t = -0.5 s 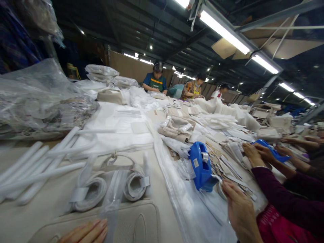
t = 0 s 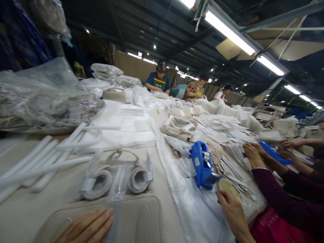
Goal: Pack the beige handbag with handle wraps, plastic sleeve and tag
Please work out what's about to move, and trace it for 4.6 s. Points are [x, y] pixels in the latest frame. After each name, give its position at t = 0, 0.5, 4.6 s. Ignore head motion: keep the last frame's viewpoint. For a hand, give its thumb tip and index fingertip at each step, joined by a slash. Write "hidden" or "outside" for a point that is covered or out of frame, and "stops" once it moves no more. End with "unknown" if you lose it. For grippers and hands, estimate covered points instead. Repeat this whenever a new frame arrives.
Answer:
right hand: [215, 192]/[217, 196] [117, 229]/[125, 242] [216, 137]/[215, 138]

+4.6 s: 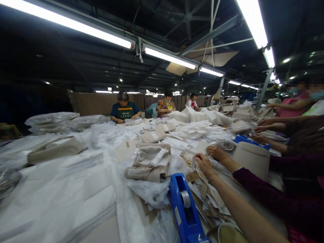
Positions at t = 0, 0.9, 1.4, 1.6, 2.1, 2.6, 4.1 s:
right hand: [192, 156]/[193, 158] outside unknown

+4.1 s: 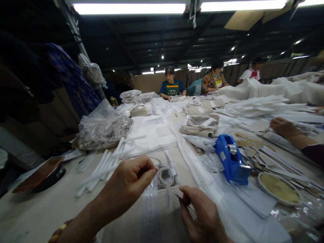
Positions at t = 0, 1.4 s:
small hang tag with string: [183, 202] [172, 214]
left hand: [156, 170]/[153, 180] [164, 183]/[162, 195]
right hand: [186, 202]/[179, 191] [174, 211]/[170, 211]

